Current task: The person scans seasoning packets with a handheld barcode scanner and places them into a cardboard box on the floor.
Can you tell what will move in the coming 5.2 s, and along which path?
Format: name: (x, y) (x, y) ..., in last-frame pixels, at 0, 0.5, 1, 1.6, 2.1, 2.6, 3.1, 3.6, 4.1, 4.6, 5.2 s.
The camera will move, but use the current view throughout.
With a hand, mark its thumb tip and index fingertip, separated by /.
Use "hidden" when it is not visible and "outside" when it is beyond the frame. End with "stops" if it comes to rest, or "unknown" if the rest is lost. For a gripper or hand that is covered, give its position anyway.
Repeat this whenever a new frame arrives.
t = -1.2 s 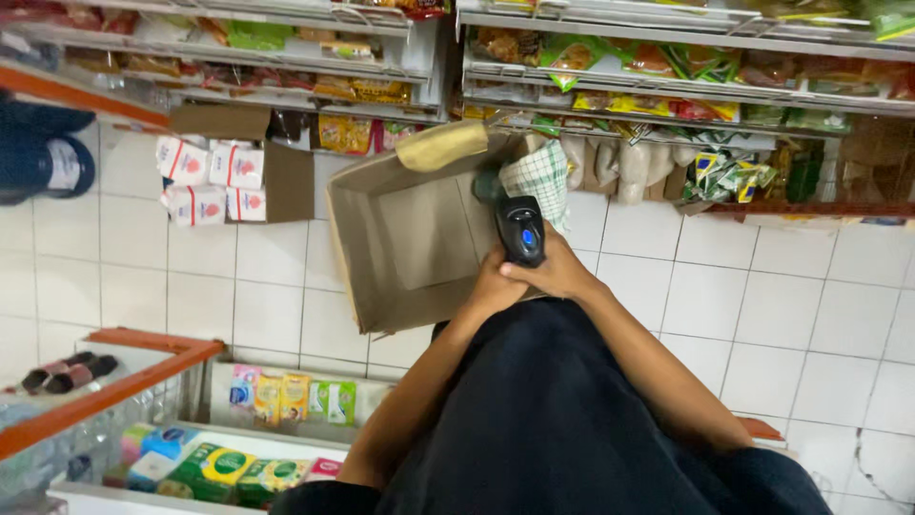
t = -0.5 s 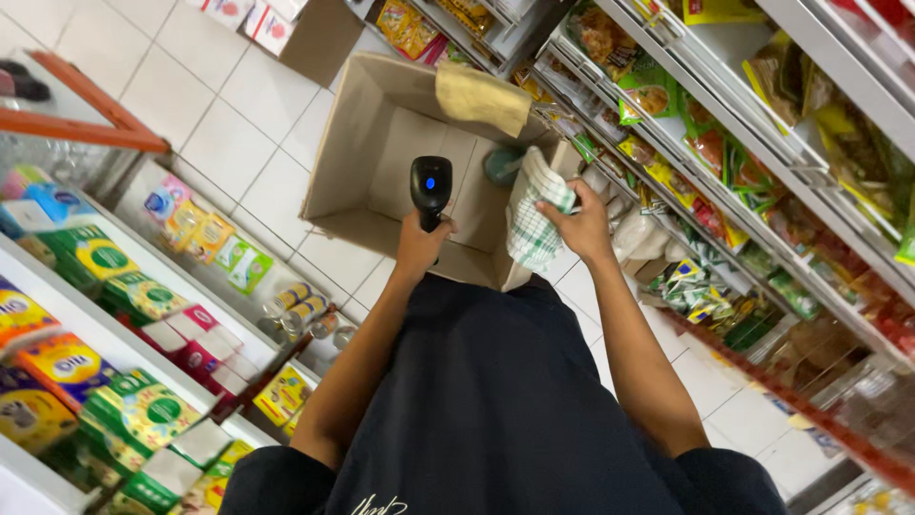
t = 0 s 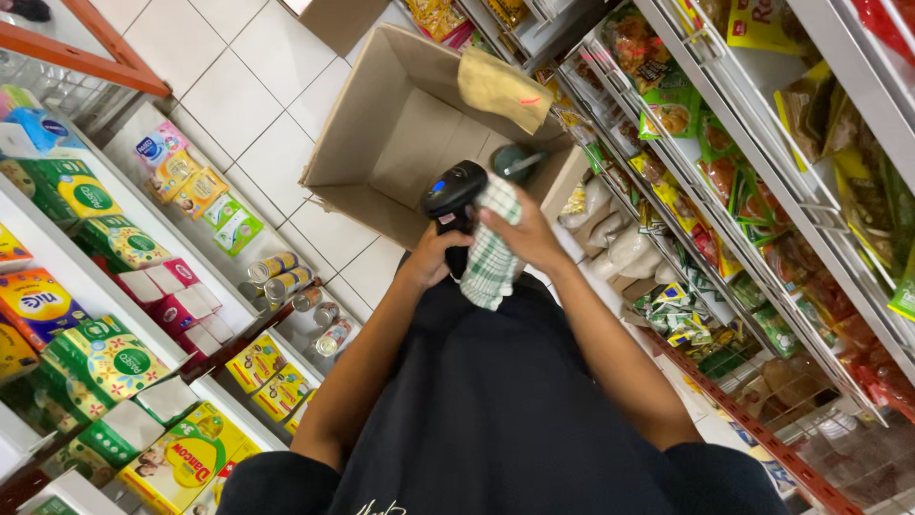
black barcode scanner: (452, 197) (388, 145) (377, 117) (377, 128) (354, 135) (97, 100) (34, 21) outside outside outside outside
green and white checked cloth: (492, 246) (433, 177) (414, 160) (427, 170) (411, 172) (193, 134) (124, 69) outside outside outside outside
yellow cloth: (503, 90) (503, 90) (503, 90) (503, 90) (495, 84) (307, 47) (226, 39) (272, 10) outside outside outside
teal spray bottle: (512, 163) (512, 163) (497, 159) (487, 157) (495, 118) (263, 78) (181, 51) (225, 7) outside outside outside
left hand: (468, 240)/(472, 212) (420, 195)/(416, 175) (416, 175)/(410, 157) (413, 173)/(403, 155) (399, 173)/(388, 153) (187, 148)/(183, 128) (128, 78)/(126, 63) outside outside outside outside
right hand: (481, 214)/(486, 187) (490, 184)/(495, 160) (491, 182)/(495, 169) (500, 119)/(520, 107) (503, 106)/(525, 97) (271, 65)/(295, 54) (180, 35)/(196, 23) (227, 1)/outside outside outside outside

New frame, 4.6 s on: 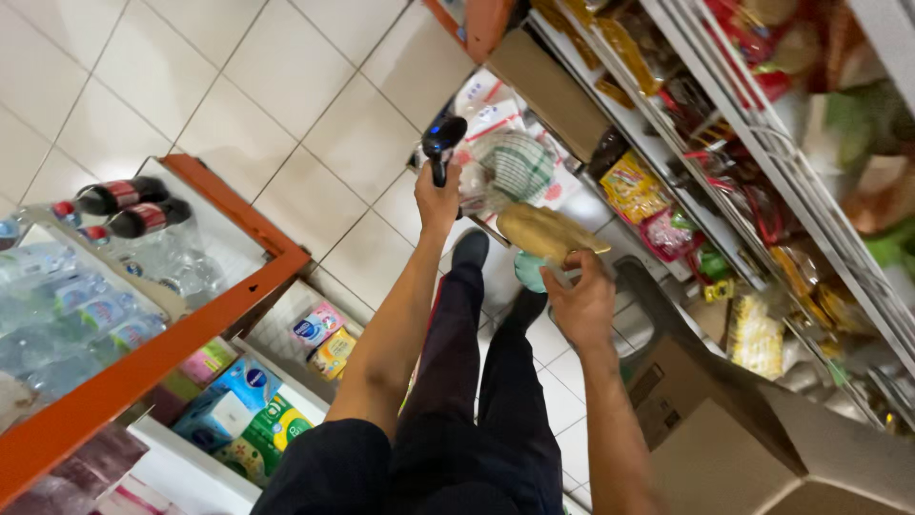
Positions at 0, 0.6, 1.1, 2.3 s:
black barcode scanner: (442, 142) (418, 117) (412, 119) (477, 118)
yellow cloth: (548, 232) (486, 210) (489, 209) (564, 306)
teal spray bottle: (536, 270) (479, 240) (478, 234) (538, 328)
left hand: (457, 164)/(452, 165) (436, 143)/(419, 124) (434, 150)/(419, 129) (538, 352)/(563, 304)
right hand: (542, 268)/(565, 261) (485, 242)/(506, 231) (488, 238)/(511, 232) (540, 335)/(568, 330)

